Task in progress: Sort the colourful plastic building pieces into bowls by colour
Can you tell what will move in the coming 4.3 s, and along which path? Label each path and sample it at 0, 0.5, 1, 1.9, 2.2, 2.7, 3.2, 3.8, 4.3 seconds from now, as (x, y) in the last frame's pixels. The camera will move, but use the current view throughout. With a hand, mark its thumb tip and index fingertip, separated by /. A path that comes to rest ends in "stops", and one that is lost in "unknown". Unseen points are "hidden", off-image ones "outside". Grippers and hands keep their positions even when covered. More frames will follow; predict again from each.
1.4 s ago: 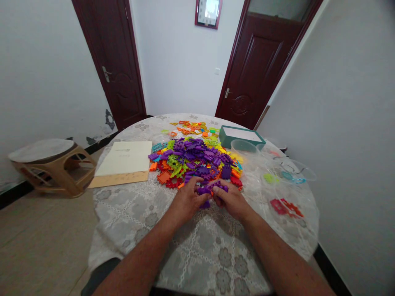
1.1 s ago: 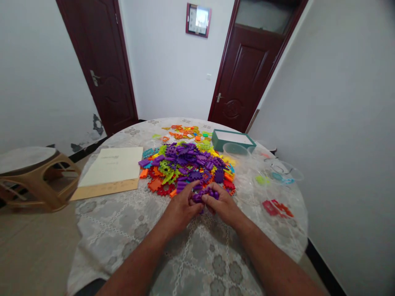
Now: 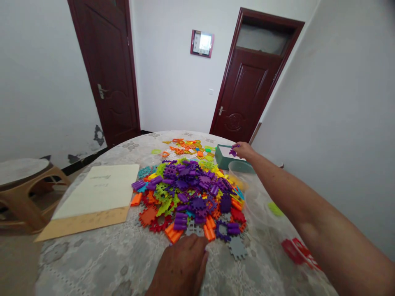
purple square frame piece: hidden hidden (200, 236) (174, 263) (173, 263) (195, 252) (206, 240) (234, 187) (237, 146)
left hand: (200, 254)/(207, 252) (199, 279)/(208, 256) (201, 244)/(204, 216) (167, 274)/(169, 253) (166, 277)/(172, 257) (185, 269)/(187, 257) (197, 252)/(200, 249) (183, 231)/(186, 228) (180, 224)/(180, 222)
right hand: (232, 151)/(232, 149) (229, 153)/(229, 151) (223, 183)/(218, 181) (210, 234)/(208, 228) (209, 236)/(206, 226) (204, 242)/(199, 234) (205, 249)/(198, 238) (234, 192)/(226, 186) (241, 151)/(239, 142)

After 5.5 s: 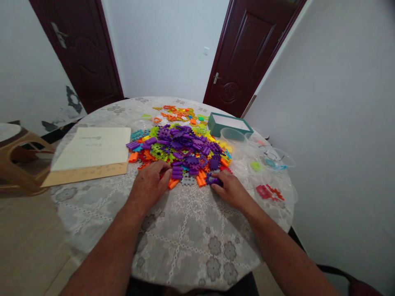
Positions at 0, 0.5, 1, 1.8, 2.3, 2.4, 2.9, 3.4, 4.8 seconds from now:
dark purple ring piece: (214, 179) (221, 179) (227, 127) hidden hidden hidden hidden hidden hidden
purple toothed frame piece: hidden hidden hidden (211, 165) (222, 128) (225, 118) hidden hidden hidden
left hand: (171, 171)/(171, 172) (171, 171)/(171, 173) (171, 175)/(172, 178) (172, 179)/(174, 180) (173, 180)/(175, 182) (173, 180)/(176, 181) (172, 180)/(176, 181) (174, 180)/(176, 181) (185, 187)/(187, 185)
right hand: (214, 185)/(211, 178) (219, 182)/(217, 181) (222, 132)/(224, 134) (212, 170)/(212, 167) (221, 130)/(222, 131) (224, 121)/(225, 120) (226, 123)/(223, 119) (226, 147)/(220, 144) (211, 183)/(213, 182)

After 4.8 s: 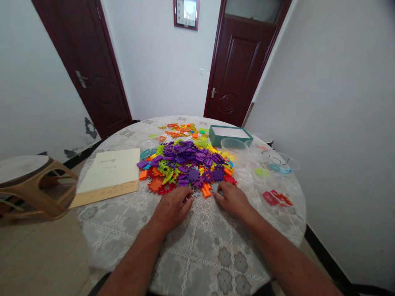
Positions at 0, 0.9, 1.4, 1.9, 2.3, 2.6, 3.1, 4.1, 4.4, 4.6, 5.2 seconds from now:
grey toothed square tile: (225, 197) (225, 197) (225, 197) (221, 213) (202, 188) (204, 187) (208, 191) (246, 175) (298, 175) (301, 181) (297, 179)
grey toothed gear tile: (215, 189) (218, 189) (221, 194) (220, 185) (217, 184) (212, 187) (212, 191) (251, 175) (302, 174) (306, 181) (303, 179)
left hand: (191, 198)/(193, 196) (208, 202)/(209, 187) (216, 197)/(216, 190) (220, 222)/(219, 210) (201, 188)/(200, 183) (203, 186)/(203, 179) (208, 187)/(208, 180) (206, 185)/(202, 179) (204, 185)/(201, 180) (202, 184)/(199, 179) (205, 185)/(203, 183)
right hand: (216, 192)/(218, 192) (219, 185)/(219, 190) (219, 180)/(219, 186) (224, 185)/(222, 176) (222, 179)/(220, 177) (217, 183)/(215, 182) (215, 186)/(213, 185) (255, 180)/(255, 174) (305, 176)/(307, 172) (311, 180)/(313, 177) (307, 178)/(307, 175)

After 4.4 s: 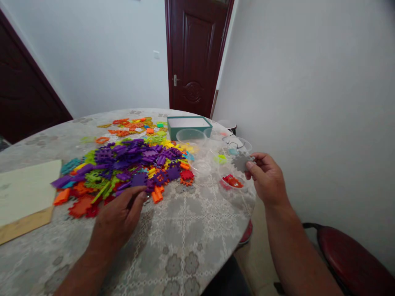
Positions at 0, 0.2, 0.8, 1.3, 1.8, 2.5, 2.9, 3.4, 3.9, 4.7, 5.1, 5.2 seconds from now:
grey toothed square tile: (243, 162) (248, 167) (245, 166) (218, 183) (213, 170) (201, 168) (200, 169) hidden hidden (194, 174) stops
grey toothed gear tile: (244, 162) (249, 167) (247, 166) (219, 183) (214, 170) (202, 168) (200, 169) hidden hidden (195, 174) stops
left hand: (144, 196)/(145, 189) (143, 195)/(143, 189) (147, 196)/(148, 192) (149, 198)/(150, 193) (146, 198)/(148, 193) (138, 195)/(143, 192) (138, 195)/(143, 192) (139, 195)/(143, 192) (141, 196)/(144, 193) (144, 202)/(139, 187) (141, 201)/(138, 188) (141, 201)/(137, 185)
right hand: (245, 164)/(248, 159) (252, 166)/(254, 162) (249, 164)/(251, 160) (223, 184)/(224, 177) (217, 172)/(218, 165) (208, 167)/(203, 165) (207, 167)/(201, 164) (183, 188)/(174, 185) (177, 192)/(172, 186) (177, 191)/(171, 184) (178, 185)/(170, 180) (174, 186)/(167, 178)

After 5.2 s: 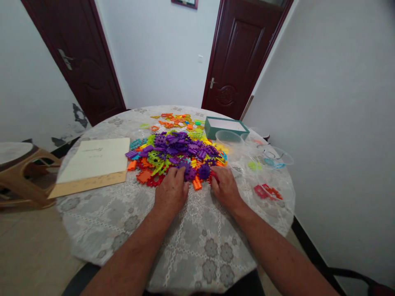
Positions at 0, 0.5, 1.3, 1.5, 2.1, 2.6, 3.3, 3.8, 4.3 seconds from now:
purple toothed gear tile: (185, 168) (187, 172) (191, 179) (191, 181) (195, 191) (200, 191) (198, 188) (194, 180) (174, 169)
dark purple toothed square tile: (204, 172) (205, 178) (204, 181) (205, 181) (211, 178) (207, 183) (205, 184) (197, 188) (196, 195)
left hand: (186, 183)/(184, 169) (188, 185)/(187, 180) (190, 187)/(188, 177) (189, 187)/(188, 182) (193, 187)/(197, 186) (201, 191)/(201, 189) (200, 183)/(196, 185) (194, 176)/(192, 176) (170, 165)/(169, 166)
right hand: (213, 178)/(208, 169) (203, 185)/(202, 171) (205, 186)/(202, 182) (207, 185)/(203, 180) (213, 177)/(212, 169) (206, 182)/(204, 176) (206, 184)/(203, 175) (205, 188)/(203, 172) (205, 181)/(199, 172)

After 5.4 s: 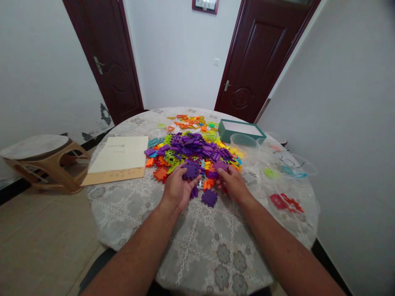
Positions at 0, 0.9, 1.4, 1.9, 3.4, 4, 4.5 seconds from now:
purple toothed gear tile: (191, 170) (196, 171) (197, 173) (199, 173) hidden hidden hidden
violet toothed square tile: (221, 168) (220, 168) (213, 174) (207, 177) hidden hidden hidden
left hand: (187, 169)/(188, 163) (191, 168)/(192, 164) (194, 171)/(195, 165) (204, 178)/(202, 167) (174, 160)/(179, 164) (170, 159)/(172, 160) (181, 188)/(182, 182)
right hand: (218, 169)/(218, 171) (218, 171)/(220, 173) (215, 173)/(215, 177) (208, 178)/(208, 174) (232, 131)/(231, 128) (208, 188)/(203, 183) (219, 182)/(218, 182)

